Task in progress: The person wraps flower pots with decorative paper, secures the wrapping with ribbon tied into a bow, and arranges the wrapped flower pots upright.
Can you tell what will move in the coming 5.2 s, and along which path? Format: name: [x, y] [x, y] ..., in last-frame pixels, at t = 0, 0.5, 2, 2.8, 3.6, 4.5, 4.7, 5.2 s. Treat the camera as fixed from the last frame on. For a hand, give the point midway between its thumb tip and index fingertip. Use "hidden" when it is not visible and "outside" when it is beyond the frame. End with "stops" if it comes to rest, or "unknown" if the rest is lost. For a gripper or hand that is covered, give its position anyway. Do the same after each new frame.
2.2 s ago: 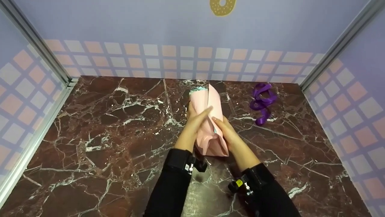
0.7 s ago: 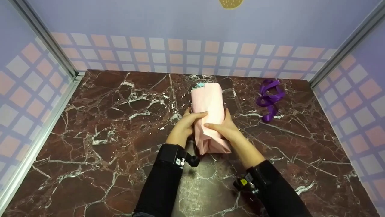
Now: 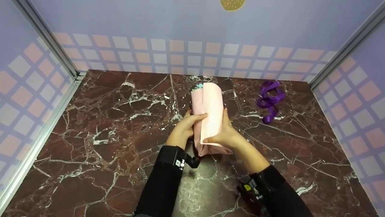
purple satin ribbon: [270, 101] [270, 101] [270, 101] [270, 101] [269, 99] [265, 96] [261, 92] [234, 108]

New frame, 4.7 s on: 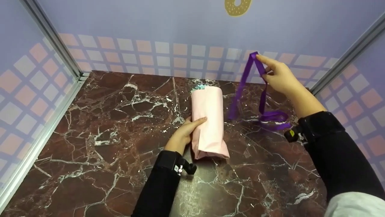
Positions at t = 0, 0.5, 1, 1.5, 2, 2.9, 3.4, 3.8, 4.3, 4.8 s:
purple satin ribbon: [263, 98] [236, 113] [256, 123] [258, 122] [258, 122] [258, 122] [258, 122] [246, 130] [190, 123] [184, 123]
left hand: [201, 116] [199, 115] [198, 116] [197, 116] [197, 116] [189, 104] [173, 106] [144, 106] [106, 105] [110, 113]
right hand: [256, 65] [238, 91] [222, 109] [209, 120] [207, 120] [209, 121] [209, 120] stops

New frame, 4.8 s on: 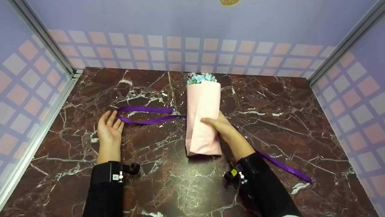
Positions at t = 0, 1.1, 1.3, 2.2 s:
left hand: [105, 110] [158, 90] [182, 84] unknown

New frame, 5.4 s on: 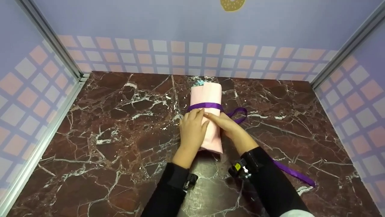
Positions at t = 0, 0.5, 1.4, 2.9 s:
right hand: [203, 113] [222, 115] [227, 109] unknown

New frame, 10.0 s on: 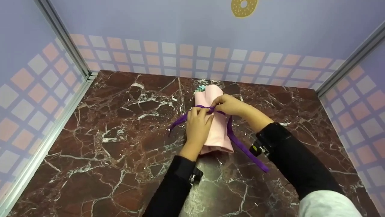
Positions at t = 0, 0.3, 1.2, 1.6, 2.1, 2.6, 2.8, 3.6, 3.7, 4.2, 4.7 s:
left hand: [209, 111] [208, 111] [200, 107] [200, 105] [197, 105] [190, 105] [188, 105] [180, 107] [179, 108] [174, 115] [174, 116]
right hand: [212, 107] [212, 105] [219, 106] [220, 106] [222, 106] [224, 106] [224, 105] [226, 109] [226, 109] stops

